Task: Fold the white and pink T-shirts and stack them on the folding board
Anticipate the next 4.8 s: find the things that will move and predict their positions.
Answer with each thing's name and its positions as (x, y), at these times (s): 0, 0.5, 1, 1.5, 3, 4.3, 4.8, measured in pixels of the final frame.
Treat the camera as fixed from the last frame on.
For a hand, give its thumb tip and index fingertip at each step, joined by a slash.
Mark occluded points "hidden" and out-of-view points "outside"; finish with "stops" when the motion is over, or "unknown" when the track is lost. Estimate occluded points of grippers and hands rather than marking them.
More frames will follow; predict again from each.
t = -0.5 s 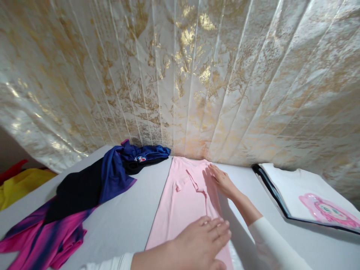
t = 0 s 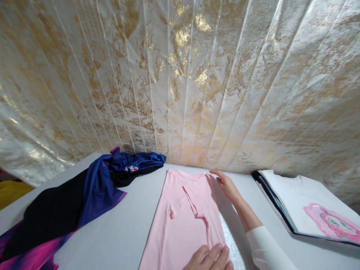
left hand: (227, 268)/(230, 259) (193, 187)/(192, 185) (188, 187)/(190, 180) (193, 201)/(200, 203) (182, 191)/(188, 196) (208, 220)/(206, 199) (175, 192)/(176, 180)
right hand: (217, 179)/(207, 173) (214, 175)/(207, 176) (210, 176)/(208, 176) (207, 175)/(202, 171) (200, 215)/(194, 204) (198, 186)/(194, 177) (190, 194)/(189, 181)

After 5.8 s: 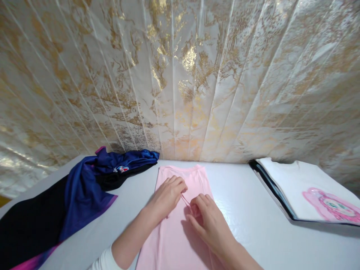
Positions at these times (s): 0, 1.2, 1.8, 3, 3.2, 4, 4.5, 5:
left hand: (181, 192)/(186, 194) (175, 186)/(179, 190) (175, 186)/(179, 190) (194, 205)/(202, 195) (197, 210)/(204, 196) (204, 217)/(213, 213) (203, 211)/(208, 216) (196, 212)/(202, 216)
right hand: (195, 210)/(193, 212) (196, 209)/(194, 209) (198, 210)/(196, 212) (205, 212)/(199, 215) (218, 179)/(209, 176) (202, 169)/(200, 166) (208, 200)/(202, 185) (200, 201)/(193, 192)

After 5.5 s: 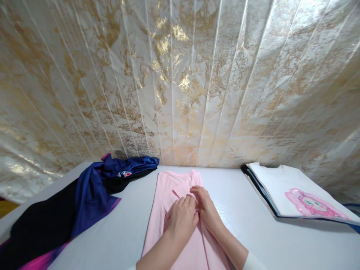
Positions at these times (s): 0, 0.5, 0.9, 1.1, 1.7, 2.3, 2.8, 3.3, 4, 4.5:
pink Snoopy T-shirt: (182, 223) (182, 227) (183, 230) (182, 229) (183, 230) (183, 231) (182, 232) (183, 226) stops
left hand: (192, 211)/(194, 209) (194, 216)/(198, 217) (196, 214)/(198, 213) (195, 211)/(198, 213) (193, 212)/(197, 215) (194, 221)/(197, 218) (209, 244)/(202, 214) (191, 228)/(187, 204) (151, 232)/(162, 218) (150, 239)/(164, 217)
right hand: (199, 206)/(191, 194) (201, 204)/(193, 193) (210, 213)/(203, 200) (207, 218)/(202, 207) (202, 214)/(197, 212) (202, 216)/(200, 219) (213, 207)/(201, 199) (189, 193)/(185, 182) (171, 216)/(167, 216) (175, 209)/(169, 212)

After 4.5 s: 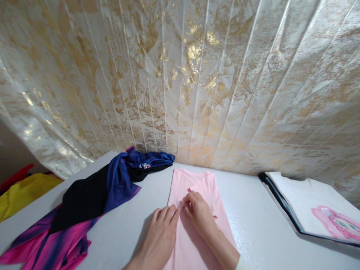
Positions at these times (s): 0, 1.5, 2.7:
pink Snoopy T-shirt: (197, 222) (194, 220) (192, 232)
left hand: (166, 227)/(179, 210) (192, 200)/(191, 185) (183, 202)/(185, 186)
right hand: (190, 204)/(184, 206) (197, 195)/(199, 182) (208, 202)/(208, 187)

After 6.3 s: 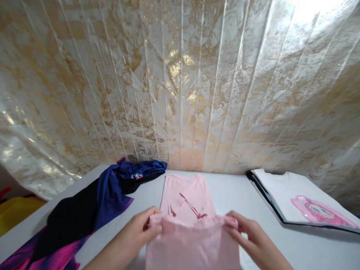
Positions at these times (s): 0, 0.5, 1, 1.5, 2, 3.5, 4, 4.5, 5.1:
pink Snoopy T-shirt: (189, 225) (188, 196) (189, 196) (188, 210) (188, 213) (185, 211) (186, 216) stops
left hand: (163, 221)/(162, 224) (168, 173)/(168, 169) (164, 205)/(167, 191) (156, 230)/(172, 220) (197, 232)/(204, 221) unknown
right hand: (224, 221)/(229, 233) (204, 172)/(202, 173) (213, 199)/(213, 189) (216, 219)/(211, 216) (212, 192)/(211, 187) (168, 175)/(168, 180) (166, 179)/(168, 182) (162, 183)/(164, 185) (169, 186)/(167, 181)

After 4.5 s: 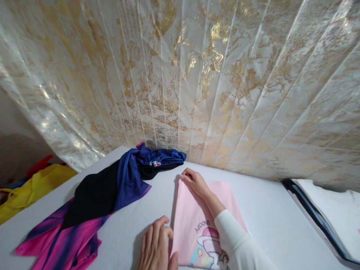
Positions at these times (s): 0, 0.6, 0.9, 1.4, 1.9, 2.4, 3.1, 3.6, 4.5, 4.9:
left hand: (166, 250)/(172, 239) (170, 241)/(188, 214) (200, 221)/(200, 202) (205, 231)/(200, 205) (258, 266)/(243, 226) (240, 251)/(239, 221) (238, 250)/(236, 218) (240, 256)/(233, 221) (223, 183)/(223, 185) (228, 180)/(227, 182)
right hand: (181, 176)/(182, 178) (188, 181)/(187, 175) (209, 226)/(208, 206) (216, 229)/(218, 208) (235, 190)/(231, 182) (225, 184)/(222, 179) (223, 179)/(219, 177) (249, 212)/(242, 202) outside/(252, 254) outside/(247, 241)

